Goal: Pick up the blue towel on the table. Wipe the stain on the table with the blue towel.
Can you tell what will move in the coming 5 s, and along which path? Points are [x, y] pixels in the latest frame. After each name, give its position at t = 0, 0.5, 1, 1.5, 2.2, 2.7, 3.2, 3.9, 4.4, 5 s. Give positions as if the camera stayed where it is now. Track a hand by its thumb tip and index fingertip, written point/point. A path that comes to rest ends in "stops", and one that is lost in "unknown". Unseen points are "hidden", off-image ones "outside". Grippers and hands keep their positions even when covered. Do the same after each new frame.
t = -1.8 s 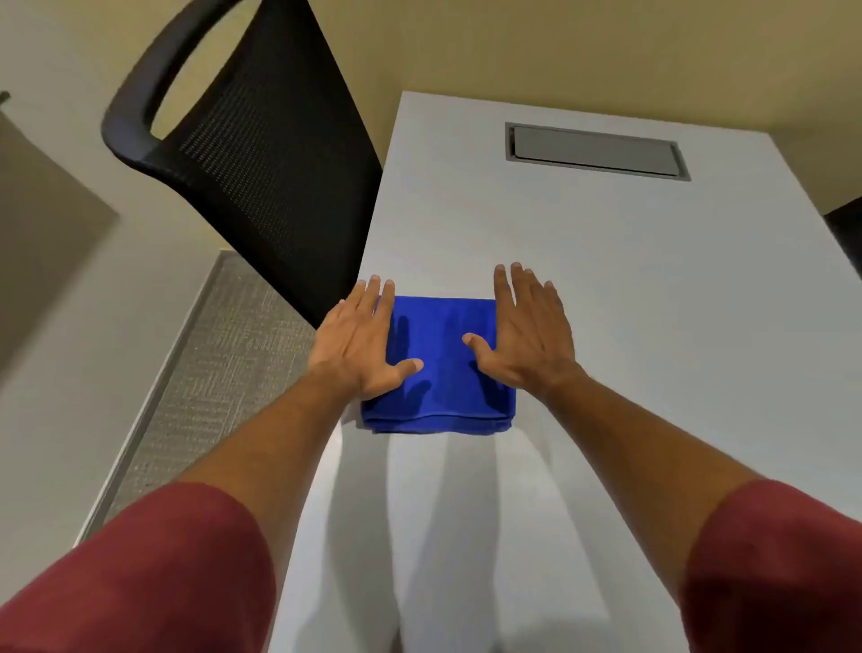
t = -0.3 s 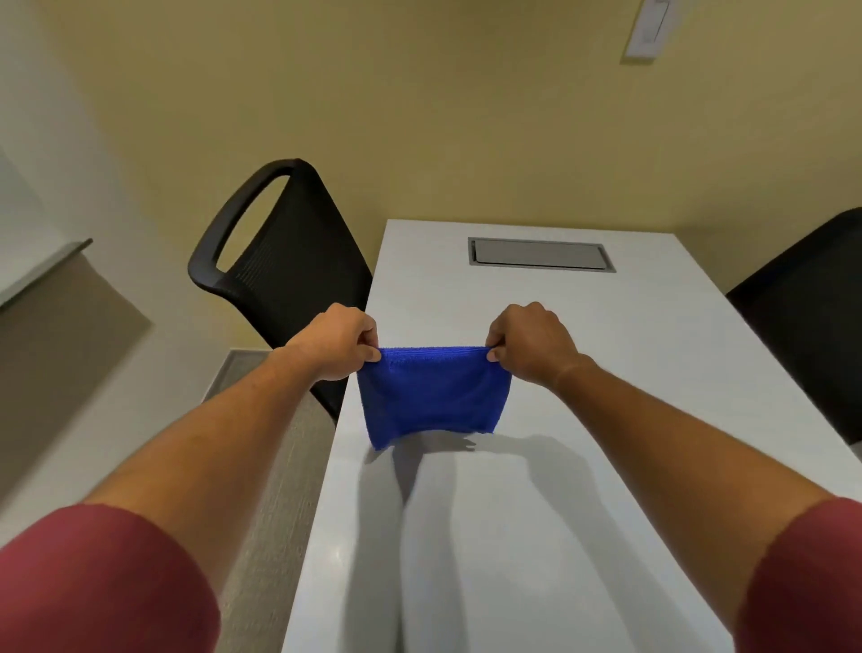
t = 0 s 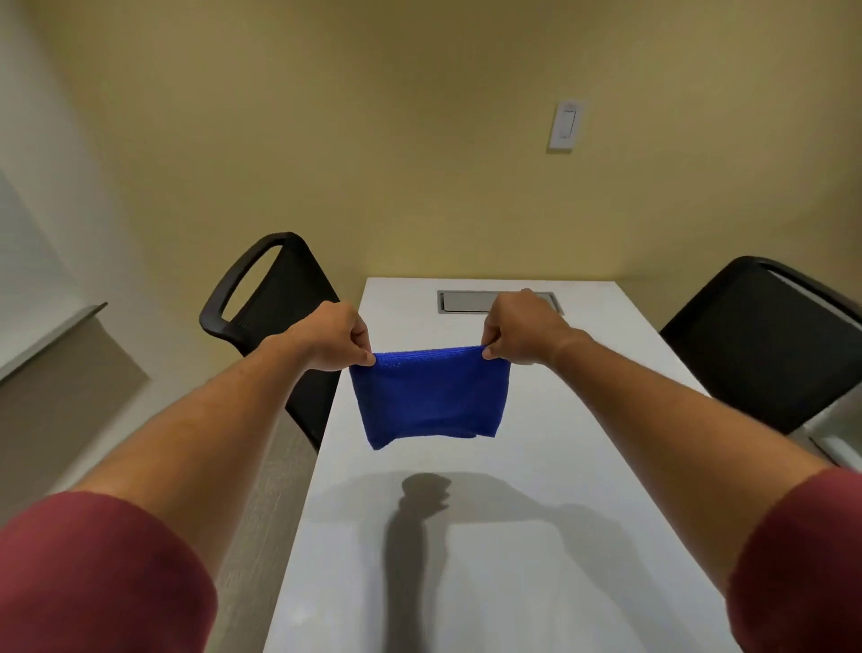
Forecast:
blue towel: [431, 394] [709, 552] outside outside outside outside outside [816, 615] [832, 607] outside
left hand: [372, 357]/[368, 362] [560, 449]/[567, 464] outside outside outside [769, 586]/[757, 585] [723, 612]/[687, 561] [720, 613]/[683, 564] [718, 613]/[682, 563] [726, 613]/[684, 563]
right hand: [494, 353]/[487, 351] [781, 426]/[773, 422] outside outside outside outside outside/[759, 598] [748, 572]/[735, 527] [765, 565]/[765, 524] [806, 650]/[783, 594]

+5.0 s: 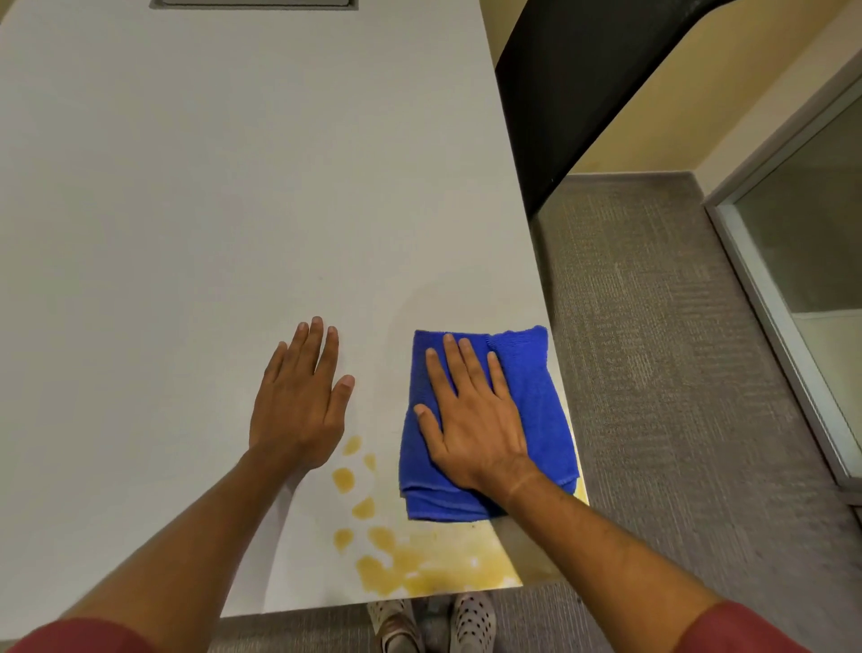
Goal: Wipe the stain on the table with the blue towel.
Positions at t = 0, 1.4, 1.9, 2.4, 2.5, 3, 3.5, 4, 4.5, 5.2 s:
blue towel: [486, 423] [456, 433] [435, 444] [424, 508] [423, 507] [423, 534] [492, 552] [506, 532] [503, 459] [523, 502]
left hand: [342, 375]/[325, 327] [291, 455]/[266, 403] [291, 455]/[270, 403] [281, 466]/[267, 414] [282, 464]/[269, 412] [281, 464]/[270, 412] [296, 459]/[277, 406] [314, 418]/[293, 372] stops
right hand: [422, 404]/[437, 351] [386, 427]/[405, 367] [353, 460]/[355, 398] [338, 522]/[338, 459] [330, 521]/[334, 454] [340, 587]/[327, 522] [447, 571]/[454, 500] [488, 515]/[499, 450] [490, 427]/[507, 377] [459, 490]/[484, 421]

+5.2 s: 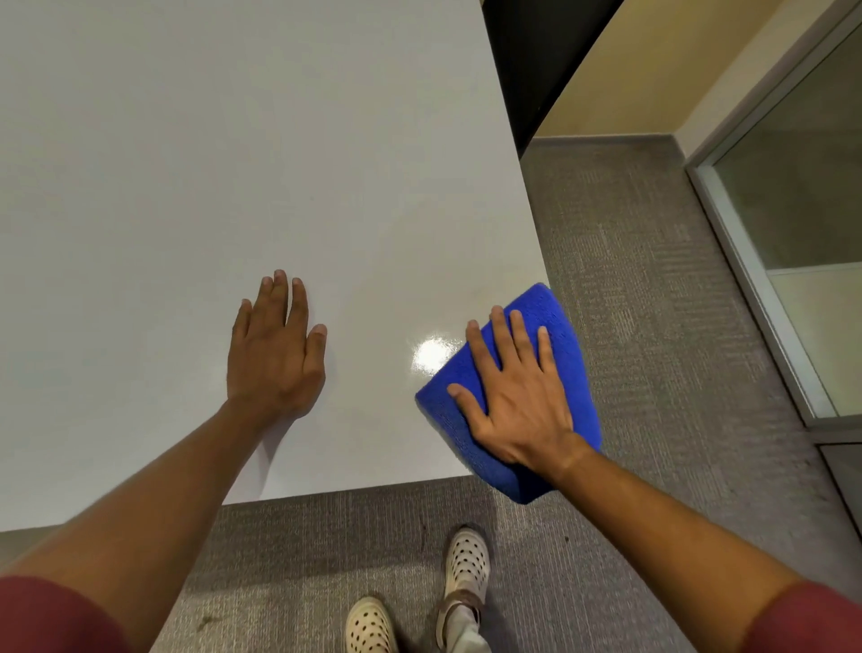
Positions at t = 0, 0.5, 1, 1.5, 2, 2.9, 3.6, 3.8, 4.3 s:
blue towel: [515, 393] [506, 336] [517, 292] [511, 257] [503, 209] [525, 312] [529, 323] [538, 359] [543, 426]
left hand: [312, 327]/[290, 283] [342, 278]/[321, 236] [368, 238]/[351, 199] [370, 236]/[352, 199] [369, 235]/[352, 198] [373, 235]/[349, 196] [359, 240]/[342, 210] [343, 270]/[330, 236] [317, 350]/[293, 305]
right hand: [454, 384]/[477, 324] [467, 278]/[503, 240] [505, 218]/[540, 193] [504, 215]/[530, 186] [499, 168]/[521, 142] [515, 268]/[542, 232] [526, 285]/[551, 249] [535, 321]/[561, 283] [541, 413]/[575, 374]

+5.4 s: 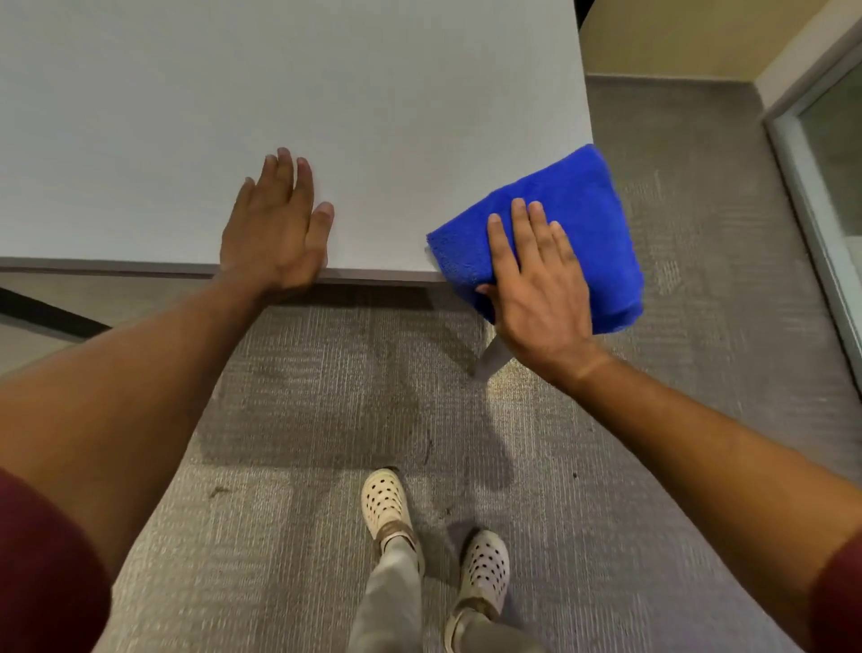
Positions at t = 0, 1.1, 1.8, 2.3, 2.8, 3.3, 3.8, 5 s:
blue towel: [545, 242] [541, 247] [542, 242] [565, 230] [561, 233] [571, 228] [556, 159] [542, 30]
left hand: [324, 204]/[296, 162] [321, 204]/[295, 160] [324, 205]/[298, 160] [330, 183]/[298, 145] [336, 177]/[301, 140] [339, 176]/[302, 140] [347, 133]/[324, 101] [353, 92]/[338, 56]
right hand: [488, 276]/[507, 217] [476, 274]/[487, 215] [496, 287]/[520, 214] [573, 229]/[632, 245] [541, 248]/[601, 251] [550, 234]/[609, 223] [549, 138]/[607, 126] [531, 27]/[572, 3]

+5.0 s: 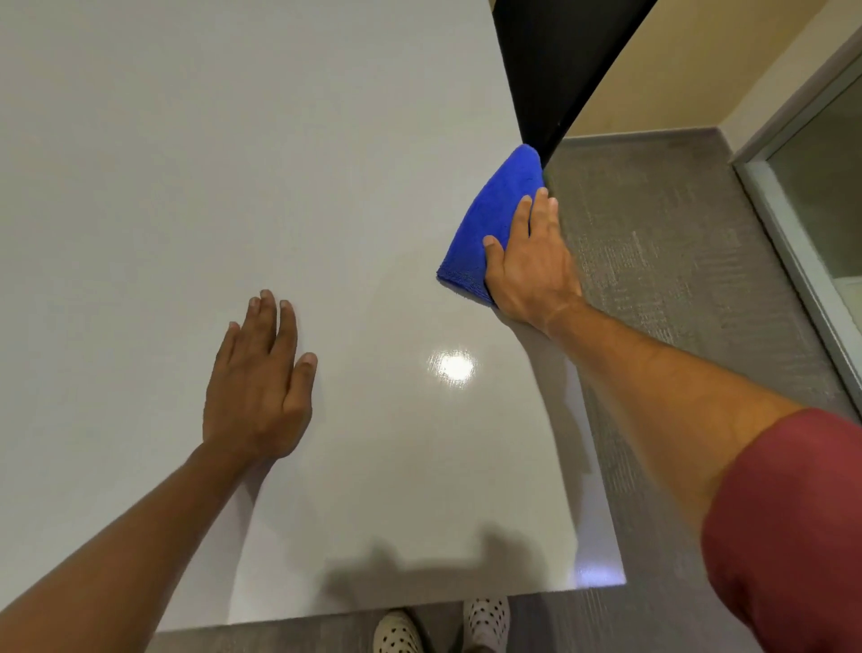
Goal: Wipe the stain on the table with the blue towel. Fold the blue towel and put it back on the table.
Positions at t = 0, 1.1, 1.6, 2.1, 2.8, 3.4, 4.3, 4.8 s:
blue towel: [504, 236] [430, 501] [429, 524] [441, 501] [451, 473] [454, 470] [206, 416] hidden
left hand: [303, 355]/[282, 304] [263, 490]/[240, 430] [306, 572]/[265, 491] [326, 545]/[271, 467] [309, 427]/[313, 401] [311, 423]/[310, 432] outside unknown
right hand: [492, 240]/[533, 203] [344, 534]/[377, 445] [367, 495]/[393, 406] [359, 485]/[374, 399] [438, 358]/[426, 312] [454, 329]/[442, 328] [397, 164]/[395, 157] unknown

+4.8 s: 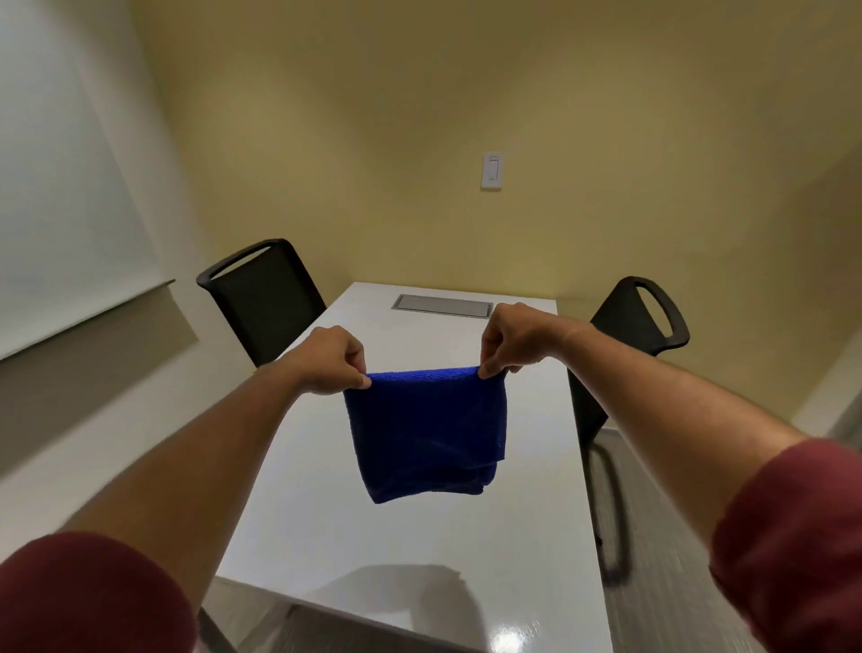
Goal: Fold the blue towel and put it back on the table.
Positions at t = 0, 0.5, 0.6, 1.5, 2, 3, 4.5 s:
blue towel: [427, 431] [307, 394] [277, 387] [248, 349] [257, 344] [300, 373] [295, 370]
left hand: [365, 380]/[360, 380] [245, 335]/[230, 335] [222, 328]/[205, 329] [213, 317]/[209, 319] [230, 324]/[227, 321] [286, 350]/[286, 350] [262, 389]/[265, 389]
right hand: [484, 373]/[486, 372] [372, 332]/[371, 330] [346, 330]/[346, 328] [292, 320]/[293, 320] [297, 327]/[298, 328] [336, 349]/[335, 349] [306, 388]/[307, 393]

